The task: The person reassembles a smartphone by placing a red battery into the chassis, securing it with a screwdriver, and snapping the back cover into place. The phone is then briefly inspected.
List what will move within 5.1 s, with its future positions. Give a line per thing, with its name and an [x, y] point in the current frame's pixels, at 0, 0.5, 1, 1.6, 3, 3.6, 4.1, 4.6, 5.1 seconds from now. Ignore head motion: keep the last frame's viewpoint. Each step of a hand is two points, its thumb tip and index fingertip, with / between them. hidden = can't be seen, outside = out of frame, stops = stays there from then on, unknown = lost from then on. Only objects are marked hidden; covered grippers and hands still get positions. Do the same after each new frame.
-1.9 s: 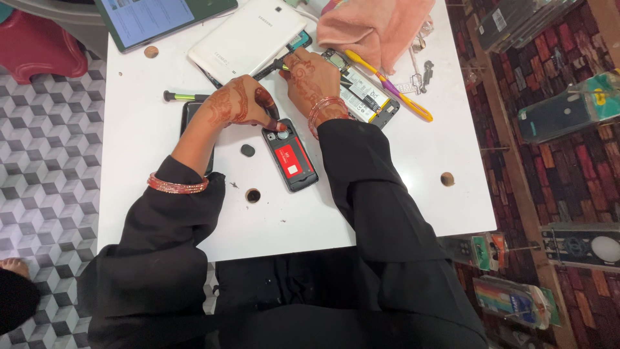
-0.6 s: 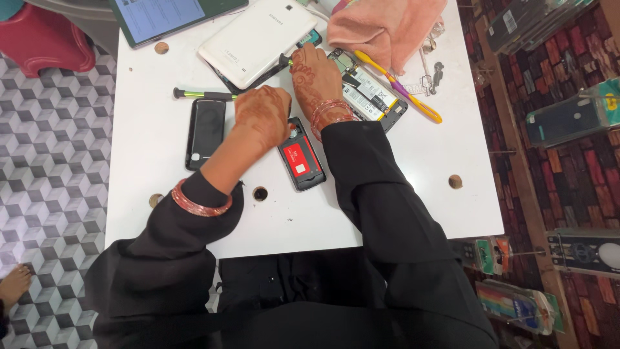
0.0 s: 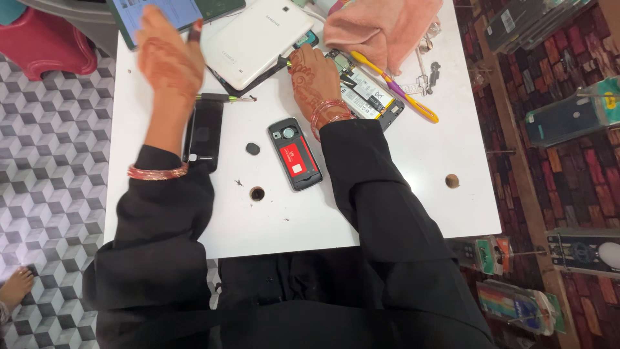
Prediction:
left hand: [197, 31]/[159, 16] [207, 42]/[172, 34] [211, 42]/[175, 34] [210, 42]/[182, 26] [206, 41]/[179, 23] [207, 43]/[186, 26] stops

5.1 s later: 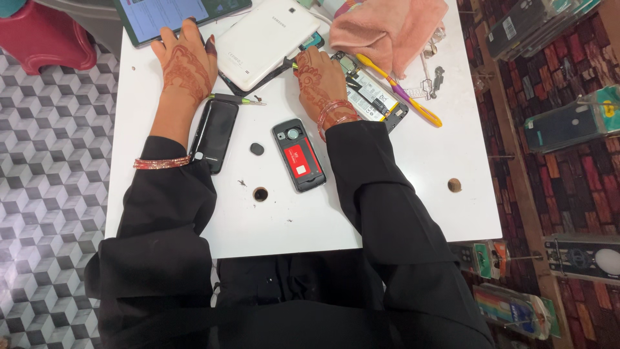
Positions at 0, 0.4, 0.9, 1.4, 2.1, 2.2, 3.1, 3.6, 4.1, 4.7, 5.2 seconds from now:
black phone with red label: [298, 155] [298, 155] [298, 155] [298, 155] [298, 155] [298, 155] [298, 155] [294, 128] [293, 126] [289, 122] [290, 121]
green and black screwdriver: [295, 66] [295, 65] [295, 65] [295, 66] [295, 65] [295, 65] [321, 64] [349, 93] [340, 104] [340, 97] [332, 106]
left hand: [211, 41]/[191, 23] [209, 42]/[186, 28] [208, 41]/[167, 29] [210, 41]/[163, 25] [189, 52]/[136, 13] [193, 53]/[142, 17] [264, 131]/[279, 93] [304, 145]/[285, 111] [304, 142]/[280, 107] [305, 132]/[287, 88] [307, 131]/[297, 88]
right hand: [301, 75]/[300, 65] [300, 73]/[300, 63] [298, 73]/[300, 64] [301, 74]/[300, 64] [298, 73]/[298, 64] [298, 72]/[298, 62] [319, 66]/[319, 58] [349, 98]/[344, 88] [348, 111]/[333, 97] [344, 104]/[337, 88] [332, 109]/[326, 92]

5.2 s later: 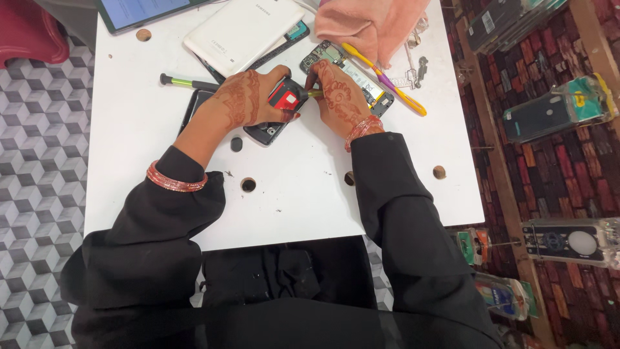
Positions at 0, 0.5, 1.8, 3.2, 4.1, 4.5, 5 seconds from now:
green and black screwdriver: [319, 94] [321, 96] [336, 67] [327, 72] [325, 81] stops
left hand: [294, 120]/[283, 76] [294, 119]/[281, 75] [278, 96]/[286, 79] [282, 96]/[291, 78] [288, 93]/[283, 74] stops
right hand: [319, 97]/[311, 79] [323, 93]/[311, 70] [336, 68]/[353, 47] [322, 76]/[338, 56] [317, 87]/[342, 79] [325, 81]/[341, 80] [319, 79]/[338, 77]

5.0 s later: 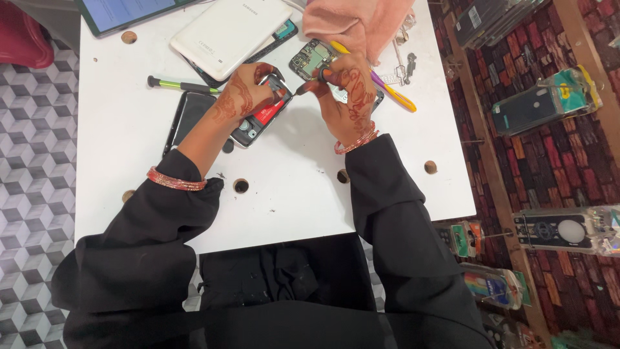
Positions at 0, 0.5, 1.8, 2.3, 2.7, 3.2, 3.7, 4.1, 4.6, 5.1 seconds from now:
black phone with red label: [262, 110] [263, 109] [259, 113] [270, 119] [270, 116] [272, 95] [274, 96] [290, 75] [274, 86] [286, 95]
green and black screwdriver: [314, 81] [314, 82] [340, 53] [316, 94] [320, 91] [320, 88] [317, 87] [332, 77] [313, 93] [316, 96]
left hand: [277, 94]/[275, 74] [283, 94]/[271, 72] [270, 87]/[276, 82] [288, 92]/[276, 90] [289, 93]/[280, 87] [278, 93]/[266, 79] [281, 96]/[271, 84] [282, 102]/[277, 72] [269, 91]/[265, 86] [227, 153]/[223, 120]
right hand: [308, 78]/[328, 76] [311, 82]/[328, 71] [349, 59]/[360, 28] [291, 105]/[303, 74] [295, 102]/[309, 75] [292, 95]/[306, 68] [295, 97]/[303, 73] [316, 85]/[322, 54] [292, 107]/[294, 79] [296, 108]/[305, 83]

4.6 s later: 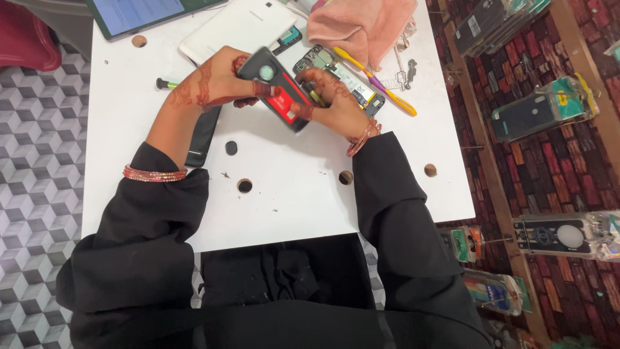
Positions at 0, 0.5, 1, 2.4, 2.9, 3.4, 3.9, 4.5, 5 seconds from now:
black phone with red label: [277, 89] [288, 99] [287, 117] [286, 120] [286, 120] [286, 120] [286, 120] [287, 119] [286, 128]
green and black screwdriver: [316, 97] [318, 100] [307, 96] hidden [296, 88] [295, 87] [297, 89] stops
small black oval cap: [232, 147] [232, 148] [260, 112] [276, 88] [285, 81] [291, 78] [288, 78] [290, 88] [291, 92]
left hand: [273, 94]/[269, 89] [230, 155]/[227, 122] [260, 120]/[258, 106] [262, 84]/[259, 79] [279, 83]/[277, 76] [280, 75]/[279, 70] [276, 75]/[278, 73] [278, 114]/[272, 79] [275, 131]/[279, 88]
right hand: [295, 110]/[297, 82] [298, 111]/[308, 87] [286, 114]/[297, 90] [296, 91]/[282, 80] [296, 87]/[295, 77] [300, 80]/[299, 77] [299, 83]/[299, 77] [299, 91]/[300, 83] [300, 96]/[298, 87]

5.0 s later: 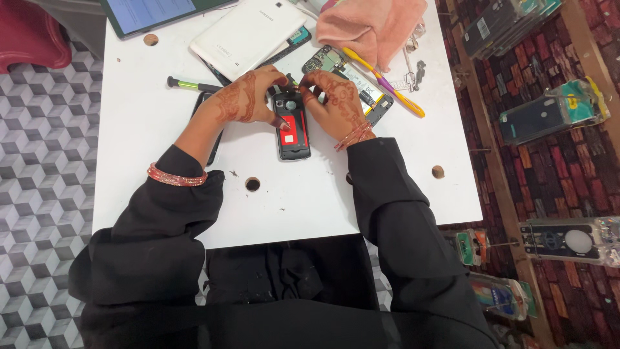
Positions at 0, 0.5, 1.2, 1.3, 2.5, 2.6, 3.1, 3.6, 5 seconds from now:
small black oval cap: [297, 89] [298, 92] [291, 101] stops
left hand: [280, 128]/[285, 85] [278, 123]/[282, 90] [278, 122]/[277, 103] [279, 123]/[278, 104] [277, 123]/[284, 88] [277, 123]/[283, 90] [280, 124]/[280, 85] [280, 123]/[281, 88] [277, 121]/[279, 95]
right hand: [306, 93]/[304, 84] [308, 96]/[306, 88] [303, 114]/[299, 104] [304, 115]/[300, 105] [314, 113]/[300, 111] [314, 110]/[300, 109] [307, 107]/[303, 101] [317, 107]/[299, 101] [314, 104]/[300, 106]

